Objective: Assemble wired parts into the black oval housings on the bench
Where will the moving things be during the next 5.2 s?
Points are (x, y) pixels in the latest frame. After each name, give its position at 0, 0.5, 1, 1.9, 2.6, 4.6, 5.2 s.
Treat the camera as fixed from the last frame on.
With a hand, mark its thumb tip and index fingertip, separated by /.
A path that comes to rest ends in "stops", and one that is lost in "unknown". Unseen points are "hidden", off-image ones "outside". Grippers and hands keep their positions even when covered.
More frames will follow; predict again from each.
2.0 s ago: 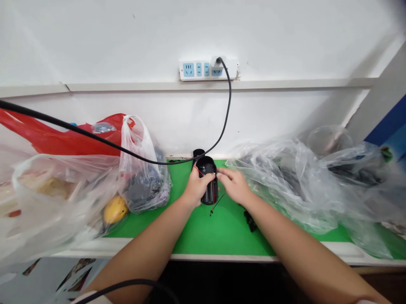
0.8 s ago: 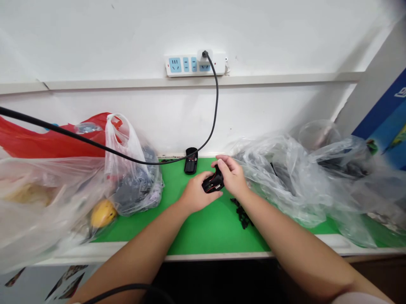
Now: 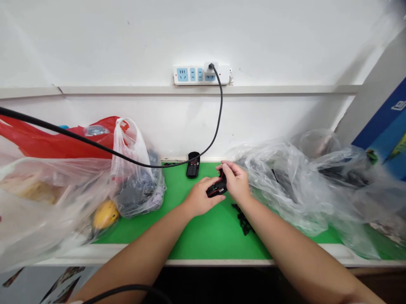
black oval housing with wires: (193, 165) (193, 165) (193, 165) (193, 165) (193, 165) (188, 166) (208, 155)
left hand: (225, 199)/(222, 180) (225, 199)/(218, 175) (225, 198)/(218, 186) (212, 193)/(208, 184) (211, 191)/(208, 180) unknown
right hand: (225, 165)/(220, 163) (224, 166)/(219, 164) (226, 167)/(217, 166) (208, 185)/(215, 166) (208, 183)/(218, 163) (187, 172)/(200, 163) (214, 160)/(210, 157)

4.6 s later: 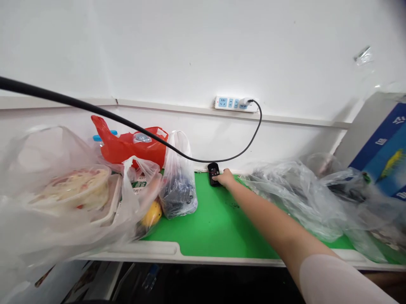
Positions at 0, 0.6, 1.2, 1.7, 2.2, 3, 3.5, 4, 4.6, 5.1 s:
black oval housing with wires: (214, 174) (245, 164) (242, 170) (238, 168) (235, 167) (238, 173) (234, 173) (241, 178) (246, 183) (246, 182)
right hand: (213, 179)/(222, 172) (248, 169)/(241, 166) (252, 176)/(249, 175) (249, 185)/(243, 183) (245, 185)/(241, 187) (250, 181)/(248, 187) (244, 193)/(244, 196) (260, 196)/(265, 199) (263, 213)/(262, 212) (263, 209)/(259, 210)

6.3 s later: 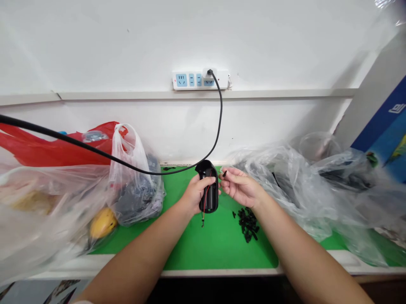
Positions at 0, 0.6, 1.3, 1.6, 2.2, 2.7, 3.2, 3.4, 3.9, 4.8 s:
black oval housing with wires: (207, 187) (207, 186) (207, 186) (207, 186) (207, 186) (204, 185) (206, 186) (206, 187) (214, 192) (222, 184)
small black plastic part: (224, 175) (219, 183) (219, 181) (218, 180) (217, 181) (213, 179) (216, 181) hidden hidden hidden
left hand: (216, 179)/(214, 177) (215, 178)/(212, 176) (215, 178)/(208, 173) (216, 180)/(207, 171) (216, 181)/(208, 171) (212, 178)/(206, 173) (215, 182)/(209, 173) (213, 182)/(209, 171) (222, 188)/(219, 182) (232, 199)/(230, 191)
right hand: (226, 175)/(223, 172) (221, 179)/(220, 174) (220, 179)/(218, 180) (219, 180)/(217, 180) (218, 181)/(217, 180) (212, 183)/(211, 190) (215, 187)/(212, 189) (214, 188)/(212, 189) (233, 165)/(225, 170) (226, 168)/(220, 167)

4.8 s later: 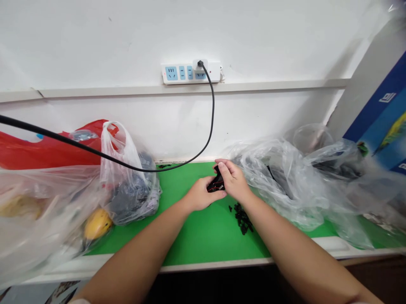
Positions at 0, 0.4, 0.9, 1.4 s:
left hand: (227, 194)/(225, 186) (228, 195)/(220, 192) (224, 199)/(220, 187) (223, 190)/(216, 176)
right hand: (220, 164)/(215, 163) (230, 163)/(214, 164) (228, 166)/(210, 167) (230, 159)/(225, 170)

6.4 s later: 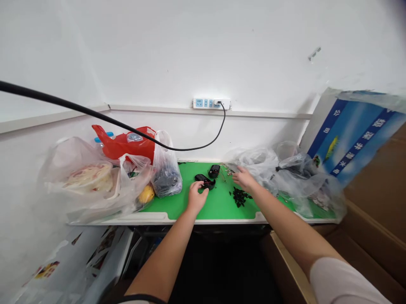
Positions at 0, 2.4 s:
black oval housing with wires: (204, 182) (202, 171)
left hand: (209, 189)/(205, 183) (208, 179)/(202, 171)

